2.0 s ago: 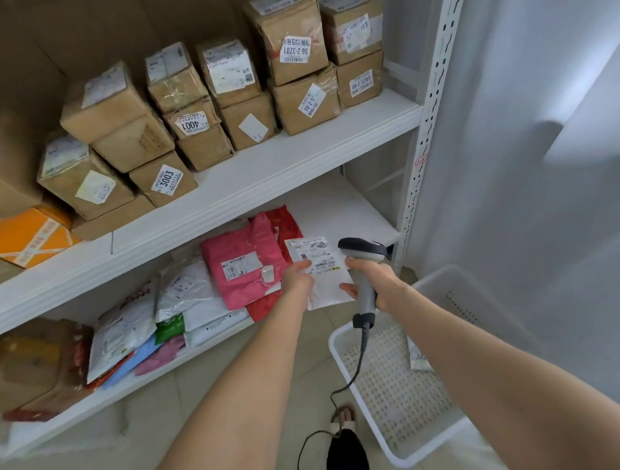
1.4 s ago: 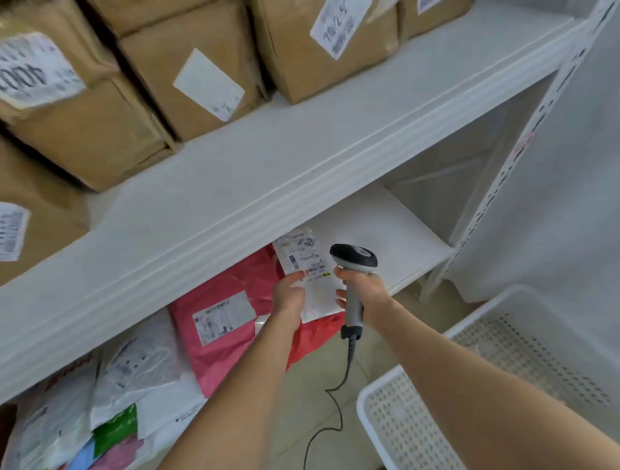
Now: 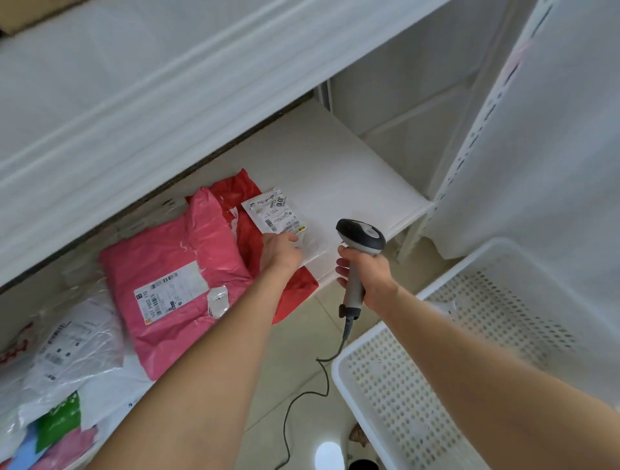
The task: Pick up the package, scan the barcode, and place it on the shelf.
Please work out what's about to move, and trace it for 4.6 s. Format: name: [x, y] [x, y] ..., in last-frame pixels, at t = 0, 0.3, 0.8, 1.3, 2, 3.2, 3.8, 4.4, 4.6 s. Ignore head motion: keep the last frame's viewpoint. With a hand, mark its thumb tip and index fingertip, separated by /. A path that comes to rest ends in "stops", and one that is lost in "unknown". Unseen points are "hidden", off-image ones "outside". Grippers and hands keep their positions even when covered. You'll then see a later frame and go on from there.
gray and black corded barcode scanner: [357, 263] [474, 306] [605, 394] [502, 359] [496, 355] hidden hidden hidden hidden
long white plastic pouch package: [443, 309] [443, 309] [443, 309] [439, 333] [438, 317] [450, 268] [296, 279] [310, 324] [304, 320]
left hand: [292, 247]/[294, 236] [376, 273]/[381, 266] [507, 365]/[489, 348] [463, 357]/[440, 345] [463, 347]/[452, 340] outside/[570, 462] unknown
right hand: [337, 253]/[340, 256] [451, 295]/[456, 298] [580, 374]/[590, 382] [488, 348]/[489, 352] [480, 348]/[481, 347] unknown

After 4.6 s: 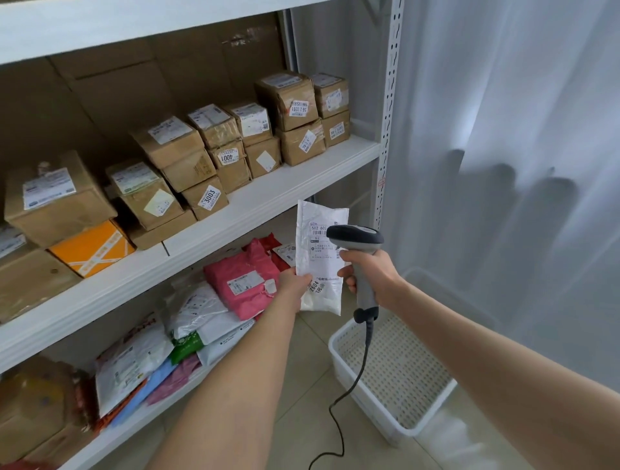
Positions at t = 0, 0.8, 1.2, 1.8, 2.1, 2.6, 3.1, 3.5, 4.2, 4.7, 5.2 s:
gray and black corded barcode scanner: [360, 266] [342, 265] [353, 270] [343, 260] [328, 252] [314, 251] [310, 260] [311, 261] [310, 261] [310, 262] [317, 263]
long white plastic pouch package: [322, 257] [310, 256] [311, 280] [290, 272] [281, 266] [290, 260] stops
left hand: [310, 278]/[308, 273] [296, 277]/[297, 272] [300, 285]/[287, 288] [292, 286]/[285, 279] [278, 276]/[278, 270] [281, 266]/[283, 255] [291, 271]/[286, 273] [295, 270]/[291, 271] [292, 268]/[290, 268] [284, 276]/[273, 271] [282, 285]/[275, 268]
right hand: [341, 256]/[342, 257] [324, 260]/[328, 263] [332, 261]/[340, 268] [325, 248]/[334, 256] [314, 243]/[322, 251] [305, 247]/[308, 251] [302, 257]/[306, 258] [302, 258]/[306, 259] [300, 258]/[304, 260] [300, 259]/[305, 261] [307, 258]/[309, 261]

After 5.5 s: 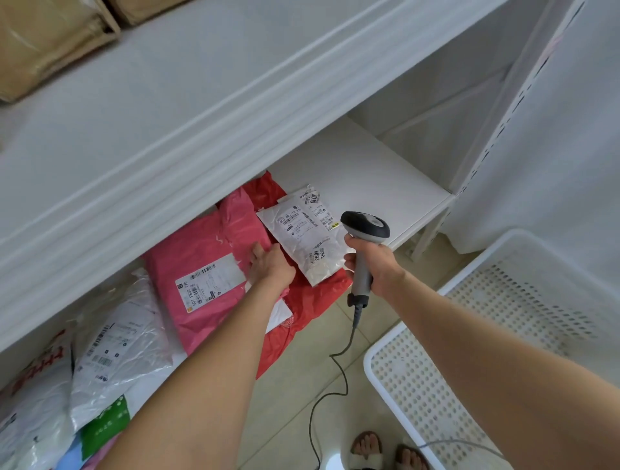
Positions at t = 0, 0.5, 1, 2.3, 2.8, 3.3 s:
gray and black corded barcode scanner: [363, 251] [436, 253] [521, 271] [422, 182] [384, 180] [389, 182]
left hand: [288, 268]/[277, 245] [396, 265]/[402, 276] [516, 261]/[504, 292] [407, 233]/[404, 221] [380, 224]/[384, 209] [384, 226]/[391, 214]
right hand: [342, 240]/[346, 245] [415, 234]/[419, 244] [499, 244]/[491, 253] [400, 206]/[405, 205] [381, 206]/[384, 191] [394, 211]/[395, 198]

